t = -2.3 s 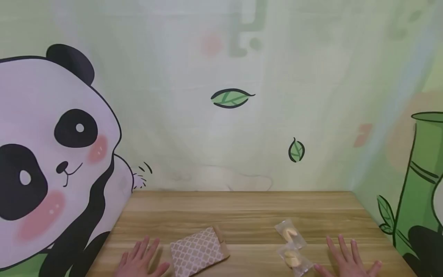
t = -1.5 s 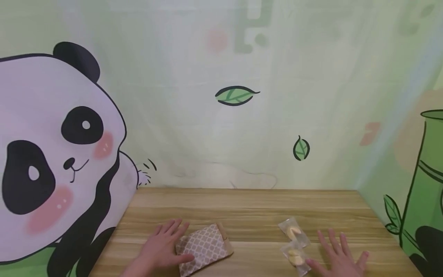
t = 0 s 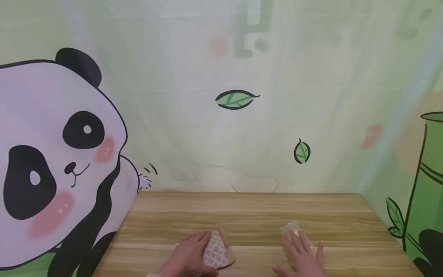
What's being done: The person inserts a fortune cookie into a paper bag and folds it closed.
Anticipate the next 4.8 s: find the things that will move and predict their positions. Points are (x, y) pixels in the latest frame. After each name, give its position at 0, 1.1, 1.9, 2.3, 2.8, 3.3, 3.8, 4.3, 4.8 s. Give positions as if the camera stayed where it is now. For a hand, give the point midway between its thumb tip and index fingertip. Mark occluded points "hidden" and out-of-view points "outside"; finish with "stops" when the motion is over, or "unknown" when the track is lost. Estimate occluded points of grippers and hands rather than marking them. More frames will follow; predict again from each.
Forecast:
patterned brown paper bag: (206, 253) (217, 259) (216, 260) stops
left hand: (212, 242) (224, 249) (229, 250) stops
right hand: (270, 239) (235, 248) (233, 251) (233, 251) (234, 251) (242, 249) (277, 231) (286, 239) (288, 248)

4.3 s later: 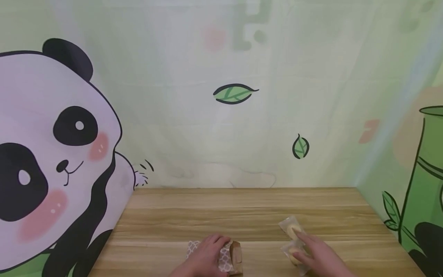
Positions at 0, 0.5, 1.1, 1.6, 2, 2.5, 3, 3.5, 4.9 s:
fortune cookie in clear wrapper: (297, 256) (296, 256) (280, 254) (248, 247) (243, 251) (242, 259) (242, 262) (242, 262) hidden
right hand: (285, 234) (286, 242) (272, 242) (246, 238) (241, 244) (243, 246) (243, 250) (243, 249) (238, 249)

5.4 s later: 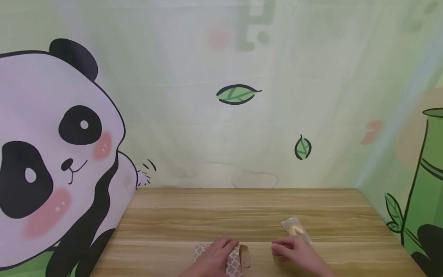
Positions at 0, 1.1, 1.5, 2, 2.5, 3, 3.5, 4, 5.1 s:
fortune cookie in clear wrapper: (297, 232) (294, 231) (292, 233) (267, 241) (254, 257) (254, 261) (250, 259) (249, 261) hidden
right hand: (266, 237) (288, 221) (285, 225) (265, 235) (254, 253) (254, 256) (248, 252) (247, 252) (245, 247)

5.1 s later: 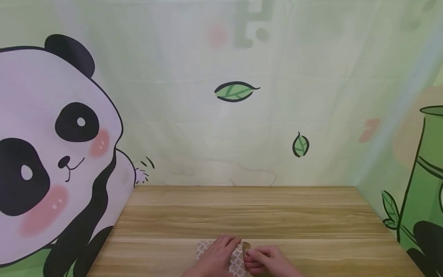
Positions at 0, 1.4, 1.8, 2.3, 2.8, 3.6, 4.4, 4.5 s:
patterned brown paper bag: (224, 259) (224, 260) (226, 259) (236, 255) (242, 253) (246, 254) stops
left hand: (239, 248) (239, 247) (239, 243) (239, 240) (230, 225) (233, 229) stops
right hand: (243, 244) (254, 240) (249, 245) (246, 243) (247, 226) (256, 219) (252, 232) (254, 232)

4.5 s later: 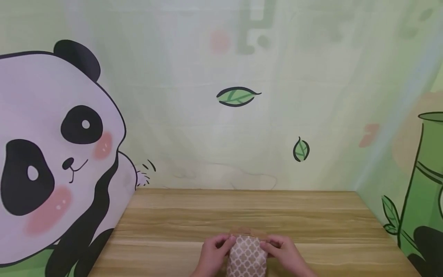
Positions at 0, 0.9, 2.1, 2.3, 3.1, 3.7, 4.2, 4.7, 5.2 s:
patterned brown paper bag: (247, 256) (250, 261) (248, 260) (249, 260) (251, 264) (252, 265) stops
left hand: (233, 231) (231, 239) (228, 231) (230, 231) (233, 239) (232, 243) (233, 243) (236, 244) (237, 244)
right hand: (254, 235) (256, 238) (255, 238) (255, 238) (257, 240) (258, 241) (258, 242) (254, 237) (246, 245)

